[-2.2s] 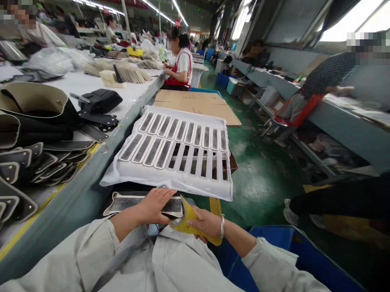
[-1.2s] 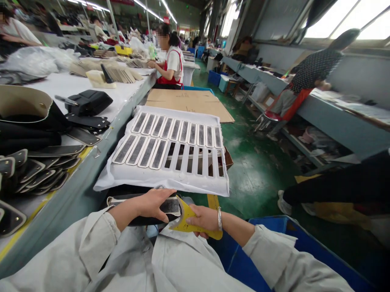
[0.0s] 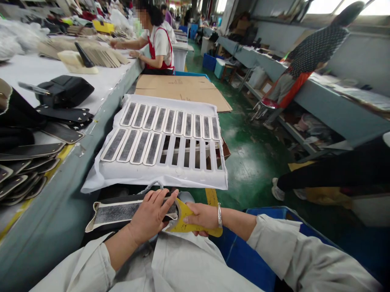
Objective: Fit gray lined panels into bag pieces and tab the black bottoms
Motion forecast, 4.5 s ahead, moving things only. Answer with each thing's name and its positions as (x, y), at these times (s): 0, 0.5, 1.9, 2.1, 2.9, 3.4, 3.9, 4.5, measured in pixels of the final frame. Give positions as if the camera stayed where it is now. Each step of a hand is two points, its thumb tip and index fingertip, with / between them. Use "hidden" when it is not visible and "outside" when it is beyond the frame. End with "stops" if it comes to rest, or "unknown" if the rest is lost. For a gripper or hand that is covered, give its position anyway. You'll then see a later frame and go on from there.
yellow forked plastic tool: (190, 221) (189, 221) (186, 223) (185, 219) (205, 192) (190, 185) (199, 193) (202, 220)
left hand: (166, 216)/(177, 192) (166, 216)/(176, 191) (172, 231)/(174, 193) (172, 229)/(174, 193) (168, 216)/(167, 191) (168, 216)/(170, 194) (168, 225)/(172, 193) (171, 216)/(175, 193)
right hand: (185, 221)/(186, 222) (182, 221)/(181, 221) (176, 220)/(176, 220) (177, 219)/(176, 220) (190, 191)/(191, 192) (182, 178)/(181, 181) (191, 190)/(189, 191) (194, 210)/(192, 225)

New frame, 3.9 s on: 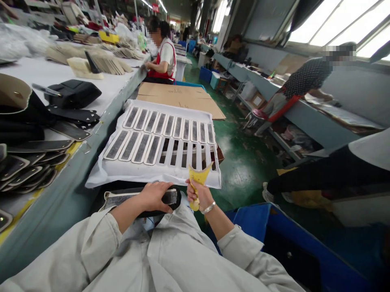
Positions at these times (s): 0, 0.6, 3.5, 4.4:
yellow forked plastic tool: (197, 182) (199, 205) (126, 179) (117, 185)
black bag piece with gray bottom panel: (140, 202) (140, 202) (115, 198) (135, 199)
left hand: (170, 211)/(173, 184) (173, 204)/(176, 184) (86, 188)/(111, 186) (89, 188)/(106, 187)
right hand: (191, 179)/(188, 182) (193, 197)/(190, 211) (111, 168)/(123, 172) (93, 185)/(110, 184)

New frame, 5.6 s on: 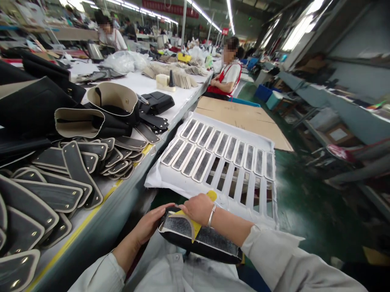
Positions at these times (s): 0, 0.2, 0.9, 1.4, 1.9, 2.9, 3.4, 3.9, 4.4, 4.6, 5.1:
yellow forked plastic tool: (195, 221) (207, 220) outside outside (185, 278) (157, 263) (156, 257) (154, 256) (155, 257) (156, 258) (160, 259)
black bag piece with gray bottom panel: (200, 237) (201, 237) (202, 243) (201, 239) (200, 235) (199, 232) (193, 233) (196, 234) (199, 238) stops
left hand: (165, 209)/(175, 206) (168, 211)/(176, 207) (173, 249)/(173, 207) (169, 234)/(170, 212) (165, 226)/(169, 208) (163, 222)/(163, 221) (143, 206)/(168, 203) (156, 204)/(169, 205) (161, 205)/(171, 208) stops
right hand: (179, 208)/(187, 212) (194, 204)/(202, 212) (255, 288)/outside outside (177, 247)/(170, 264) (160, 231)/(147, 253) (164, 229)/(147, 248) (163, 230)/(147, 244) (164, 232)/(150, 244) (165, 231)/(151, 245) (167, 230)/(155, 245)

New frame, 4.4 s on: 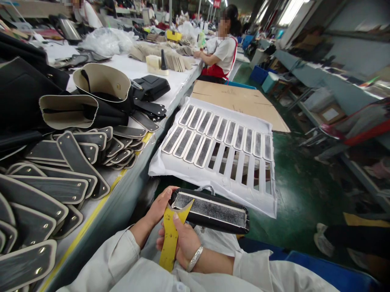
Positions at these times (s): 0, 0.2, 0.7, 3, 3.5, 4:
yellow forked plastic tool: (171, 234) (172, 235) (176, 235) hidden hidden (189, 244)
black bag piece with gray bottom panel: (210, 213) (211, 214) (211, 212) (211, 201) (211, 201) (209, 216)
left hand: (171, 189)/(180, 191) (171, 188)/(180, 190) (173, 188)/(181, 190) (158, 129)/(148, 120) (164, 133)/(158, 127) (167, 202)/(169, 193)

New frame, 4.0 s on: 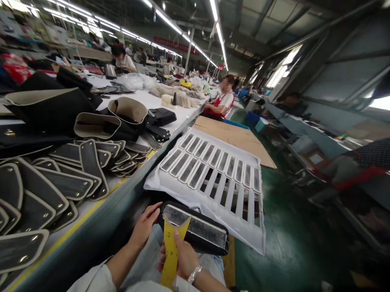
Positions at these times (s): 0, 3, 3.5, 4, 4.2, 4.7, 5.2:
yellow forked plastic tool: (171, 250) hidden hidden (201, 208) (197, 201) (170, 186) hidden
black bag piece with gray bottom panel: (194, 230) (172, 206) (172, 206) (193, 223) (192, 225) (192, 223) (192, 219)
left hand: (158, 207)/(161, 202) (157, 149)/(142, 139) (157, 150)/(143, 140) (161, 195)/(165, 195) (156, 210)/(161, 206) (157, 213)/(161, 203) (156, 215)/(162, 202)

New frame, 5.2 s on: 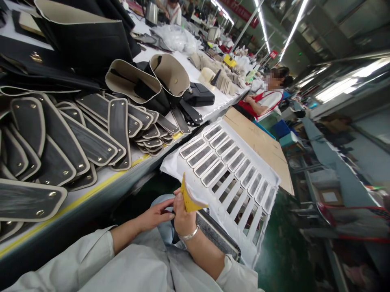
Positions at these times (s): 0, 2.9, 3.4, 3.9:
yellow forked plastic tool: hidden (200, 196) (178, 198) (235, 216)
left hand: (174, 215)/(181, 200) (177, 218)/(182, 202) (180, 212)/(180, 203) (181, 219)/(183, 200)

